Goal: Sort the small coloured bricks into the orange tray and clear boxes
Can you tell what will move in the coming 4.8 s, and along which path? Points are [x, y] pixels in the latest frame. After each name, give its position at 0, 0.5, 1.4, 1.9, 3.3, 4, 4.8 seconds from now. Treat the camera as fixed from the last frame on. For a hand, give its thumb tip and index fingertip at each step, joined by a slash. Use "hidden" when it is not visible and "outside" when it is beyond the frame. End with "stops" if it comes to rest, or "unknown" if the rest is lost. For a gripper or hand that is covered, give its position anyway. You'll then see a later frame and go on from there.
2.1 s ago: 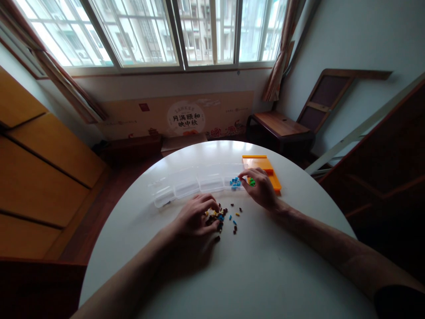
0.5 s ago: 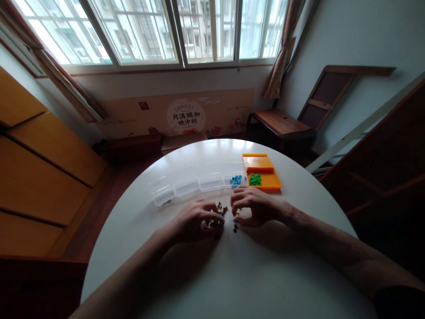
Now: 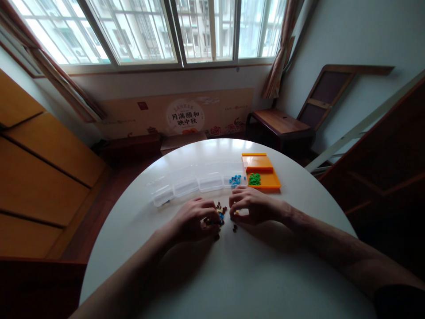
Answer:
small blue brick: [232, 217] [238, 176] hidden hidden hidden hidden hidden
small blue brick: [221, 217] [221, 217] [221, 217] [221, 216] [237, 178] hidden hidden
left hand: [218, 227]/[218, 223] [218, 223]/[218, 221] [218, 224]/[214, 221] [214, 222]/[214, 221] [212, 223]/[217, 220] [218, 225]/[221, 221] [215, 209]/[216, 209]
right hand: [233, 216]/[232, 220] [241, 178]/[239, 179] [223, 220]/[220, 217] [224, 219]/[222, 218] [241, 181]/[237, 181] [235, 198]/[232, 198] [227, 215]/[223, 217]

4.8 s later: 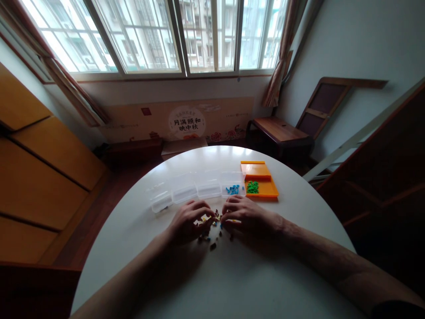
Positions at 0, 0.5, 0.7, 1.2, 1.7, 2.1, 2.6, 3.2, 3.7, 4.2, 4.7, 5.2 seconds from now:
small blue brick: [221, 221] [221, 220] [224, 215] [234, 185] hidden hidden hidden hidden hidden hidden hidden hidden
small blue brick: hidden hidden hidden [213, 215] [220, 214] [230, 190] hidden hidden hidden hidden hidden hidden
small blue brick: hidden hidden [220, 227] [220, 227] [220, 227] [220, 227] [220, 227] [220, 225] [232, 191] hidden hidden hidden
left hand: [212, 218]/[214, 218] [213, 218]/[214, 218] [212, 217]/[213, 217] [212, 216]/[213, 217] [221, 217]/[222, 219] [213, 212]/[213, 212] [205, 232]/[204, 232] [201, 232]/[205, 235] [196, 234]/[203, 238] [200, 234]/[208, 237] [201, 233]/[207, 237] [203, 227]/[204, 229]
right hand: [224, 224]/[220, 226] [223, 226]/[221, 225] [225, 219]/[223, 217] [236, 187]/[235, 187] [220, 218]/[222, 215] [233, 192]/[231, 193] [232, 197]/[229, 196] [224, 228]/[221, 228] [233, 193]/[234, 196] [225, 217]/[221, 218] [222, 228]/[218, 227] [224, 215]/[222, 218]

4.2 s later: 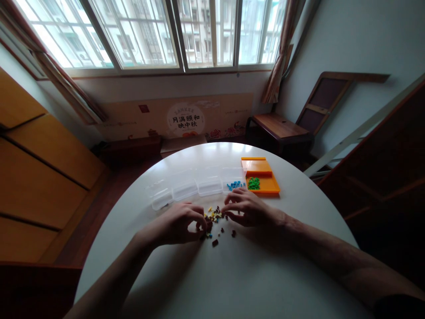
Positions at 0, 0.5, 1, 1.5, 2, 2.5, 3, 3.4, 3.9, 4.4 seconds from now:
small blue brick: hidden hidden [205, 222] [208, 209] [220, 211] [233, 185] hidden hidden hidden hidden
small blue brick: [210, 236] [210, 236] [210, 236] [210, 236] [210, 236] [210, 236] [212, 229] [222, 212] [228, 190] [232, 186]
left hand: [202, 230]/[210, 234] [202, 230]/[208, 234] [204, 224]/[205, 226] [207, 210]/[207, 212] [223, 211]/[221, 215] [208, 234]/[209, 236] [210, 228]/[210, 230] [221, 215]/[220, 218] [214, 211]/[215, 212] [205, 209]/[205, 210]
right hand: [226, 214]/[222, 214] [224, 225]/[219, 223] [225, 212]/[223, 215] [236, 189]/[233, 190] [223, 216]/[223, 214] [236, 188]/[235, 188] [234, 194]/[230, 191] [223, 222]/[222, 216] [231, 195]/[229, 195] [236, 191]/[232, 193]

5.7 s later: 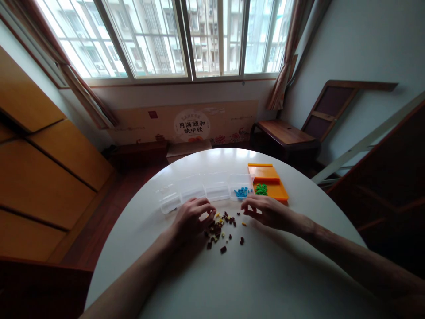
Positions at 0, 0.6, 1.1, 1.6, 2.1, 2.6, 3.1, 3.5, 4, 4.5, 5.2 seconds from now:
small brown brick: [244, 212] [217, 194] [217, 194] [217, 194] hidden hidden hidden hidden hidden hidden hidden
small brown brick: [238, 214] [238, 214] [237, 211] [220, 189] [215, 194] hidden hidden hidden hidden hidden hidden
small brown brick: hidden hidden hidden hidden [225, 214] [224, 213] [221, 197] [217, 194] hidden hidden hidden
small brown brick: hidden hidden hidden hidden hidden hidden hidden [222, 215] [222, 213] [217, 193] hidden
left hand: [214, 210]/[214, 214] [208, 203]/[211, 199] [212, 208]/[214, 208] [212, 208]/[213, 210] [215, 216]/[216, 216] [215, 216]/[217, 217] [214, 218]/[216, 218] [215, 217]/[216, 218] [215, 221]/[219, 219] stops
right hand: [246, 213]/[244, 213] [227, 192]/[224, 194] [239, 212]/[239, 217] [222, 190]/[221, 192] [230, 214]/[225, 213] [229, 213]/[227, 218] [223, 197]/[223, 201] [224, 197]/[222, 200] [224, 211]/[225, 216] [221, 195]/[217, 197] [223, 212]/[223, 214]

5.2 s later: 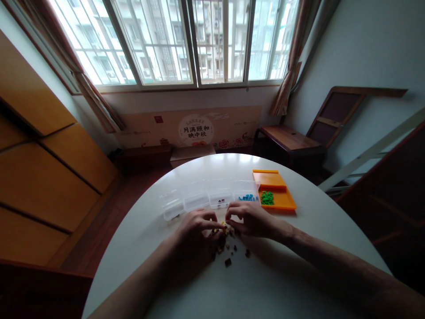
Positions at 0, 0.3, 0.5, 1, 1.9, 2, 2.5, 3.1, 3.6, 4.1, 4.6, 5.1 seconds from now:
small brown brick: [226, 221] [223, 194] [215, 201] hidden hidden hidden hidden hidden hidden hidden hidden hidden
small brown brick: hidden [235, 231] [235, 231] [237, 229] [228, 201] hidden hidden hidden hidden hidden hidden hidden
small brown brick: hidden hidden hidden hidden [239, 229] [239, 229] [237, 227] [225, 199] hidden hidden hidden hidden
small brown brick: hidden hidden hidden hidden hidden hidden hidden [240, 228] [241, 224] [239, 224] [236, 222] [217, 199]
left hand: [221, 231]/[225, 231] [221, 231]/[225, 232] [221, 232]/[224, 232] [221, 231]/[225, 232] [221, 233]/[224, 234] [221, 233]/[224, 233] [220, 234]/[224, 234] [221, 234]/[223, 234] [221, 233]/[224, 232] [233, 228]/[234, 225] [233, 225]/[233, 225] [216, 202]/[217, 202]
right hand: [229, 221]/[229, 224] [226, 196]/[225, 198] [229, 199]/[226, 201] [239, 235]/[238, 230] [231, 204]/[229, 204] [235, 214]/[233, 215] [238, 229]/[238, 232] [228, 202]/[225, 202] [243, 226]/[241, 226] [241, 226]/[241, 228] [240, 226]/[239, 224] [248, 241]/[247, 242]

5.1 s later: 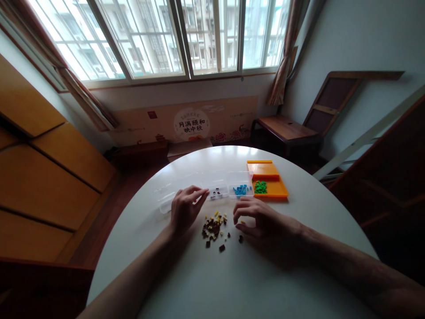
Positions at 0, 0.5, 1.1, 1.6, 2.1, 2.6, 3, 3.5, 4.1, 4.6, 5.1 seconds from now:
small brown brick: [240, 238] [237, 233] [229, 216] [209, 192] hidden hidden hidden hidden hidden hidden hidden
small brown brick: hidden hidden hidden hidden hidden [211, 224] [213, 222] [225, 219] [219, 201] [208, 189] [208, 189]
left hand: [207, 193]/[209, 193] [217, 216]/[219, 214] [228, 219]/[227, 219] [209, 193]/[209, 194] [211, 215]/[212, 215] [212, 226]/[211, 225] [212, 222]/[213, 223] [225, 220]/[224, 220] [215, 204]/[216, 203] [207, 203]/[205, 205] [208, 223]/[207, 223]
right hand: [238, 228]/[237, 228] [238, 234]/[237, 235] [230, 219]/[231, 217] [232, 217]/[230, 216] [232, 221]/[230, 222] [233, 222]/[229, 223] [232, 222]/[228, 222] [228, 220]/[231, 220] [230, 215]/[231, 215] [232, 218]/[231, 219] [232, 219]/[230, 221]

